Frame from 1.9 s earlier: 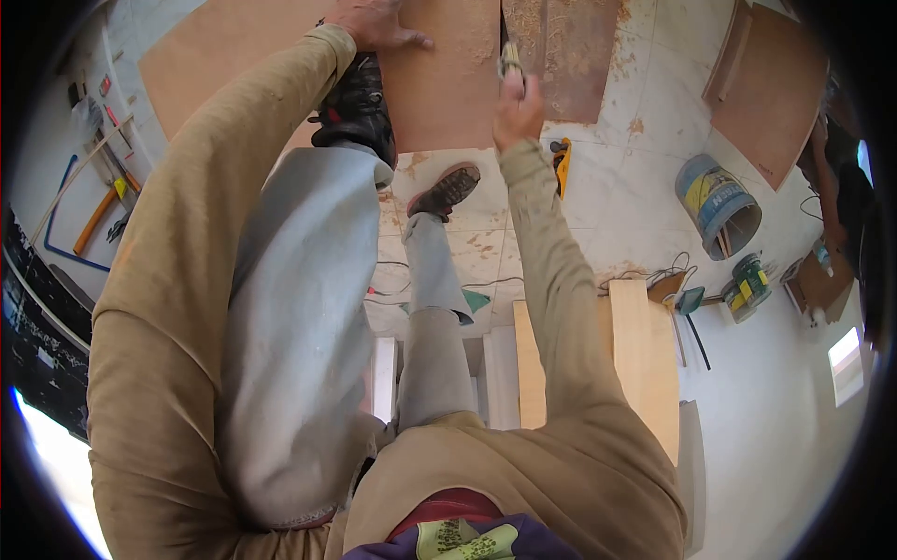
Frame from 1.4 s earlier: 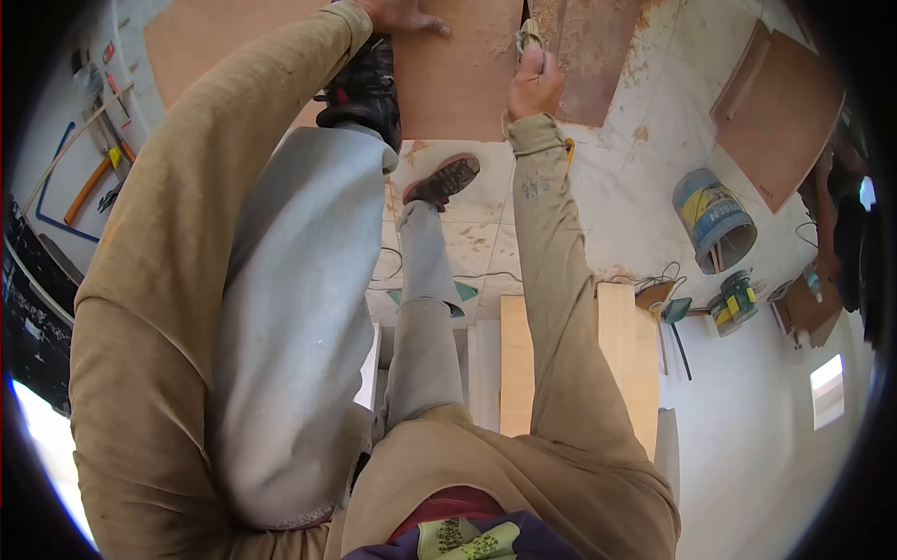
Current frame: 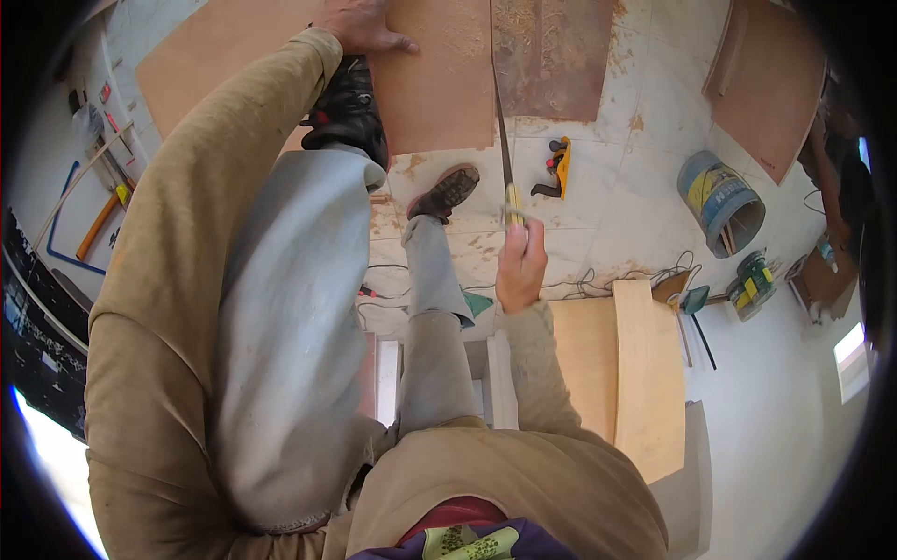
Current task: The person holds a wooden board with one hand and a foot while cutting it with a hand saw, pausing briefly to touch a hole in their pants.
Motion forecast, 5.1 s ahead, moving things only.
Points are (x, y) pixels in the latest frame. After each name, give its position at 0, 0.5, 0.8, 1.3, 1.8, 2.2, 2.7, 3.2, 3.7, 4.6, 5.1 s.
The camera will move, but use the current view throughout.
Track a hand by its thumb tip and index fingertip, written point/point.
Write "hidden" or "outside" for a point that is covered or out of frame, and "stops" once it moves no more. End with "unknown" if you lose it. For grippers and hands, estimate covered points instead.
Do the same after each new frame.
hand saw with yellow handle: (509, 179) (508, 185) (496, 82) (501, 126) (507, 177) (498, 22) (493, 44) (494, 70) (495, 75) (500, 146) (500, 113)
right hand: (512, 226)/(511, 218) (518, 218)/(506, 211) (505, 107)/(499, 121) (510, 162)/(504, 158) (515, 220)/(507, 217) (498, 23)/(499, 36) (493, 63)/(489, 64) (495, 77)/(495, 77) (499, 102)/(500, 104) (507, 166)/(503, 162) (505, 145)/(502, 144)

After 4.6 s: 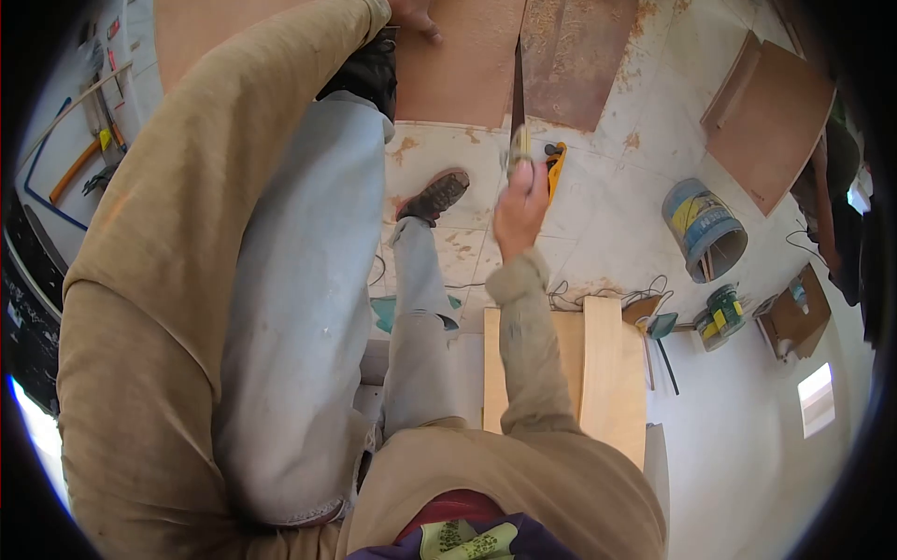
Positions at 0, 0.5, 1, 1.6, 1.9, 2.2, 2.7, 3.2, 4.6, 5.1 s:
hand saw with yellow handle: (519, 125) (523, 92) (526, 50) (524, 97) (526, 45) (517, 180) (515, 176) (513, 149) (520, 87) (520, 98)
right hand: (523, 144)/(517, 142) (524, 123)/(519, 124) (525, 84)/(511, 90) (525, 134)/(520, 135) (525, 88)/(521, 93) (524, 209)/(510, 202) (517, 199)/(509, 195) (516, 172)/(511, 169) (520, 130)/(517, 133) (522, 138)/(515, 143)

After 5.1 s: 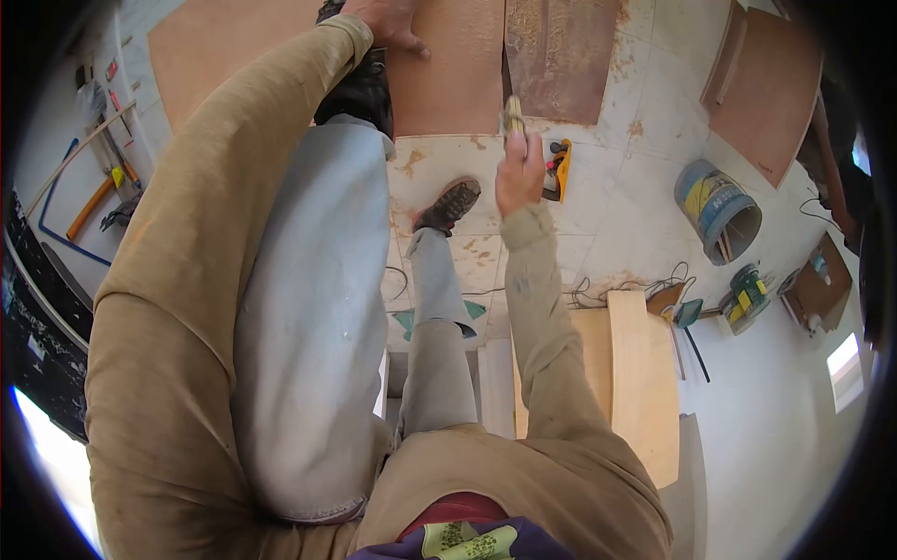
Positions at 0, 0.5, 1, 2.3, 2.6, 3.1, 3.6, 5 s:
hand saw with yellow handle: (512, 101) (510, 116) (509, 138) (508, 139) (508, 142) (506, 58) (506, 63) (506, 78)
right hand: (518, 140)/(513, 146) (514, 157)/(512, 158) (513, 174)/(511, 173) (511, 161)/(510, 160) (516, 178)/(511, 179) (508, 86)/(510, 94) (507, 101)/(509, 107) (505, 116)/(508, 121)

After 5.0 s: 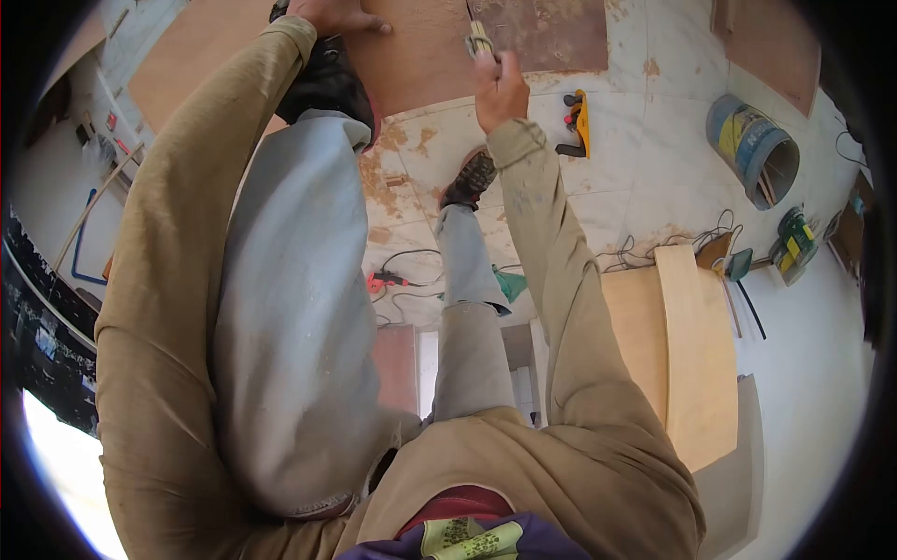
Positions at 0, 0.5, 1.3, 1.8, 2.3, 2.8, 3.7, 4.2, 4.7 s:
hand saw with yellow handle: (476, 31) (485, 67) (473, 21) (490, 91) (482, 52) (481, 42) (499, 135) (486, 66) (475, 25)
right hand: (485, 70)/(494, 76) (498, 105)/(499, 110) (480, 52)/(487, 57) (501, 120)/(502, 114) (494, 107)/(498, 107) (487, 80)/(493, 84) (507, 173)/(509, 168) (492, 95)/(497, 98) (483, 69)/(490, 75)

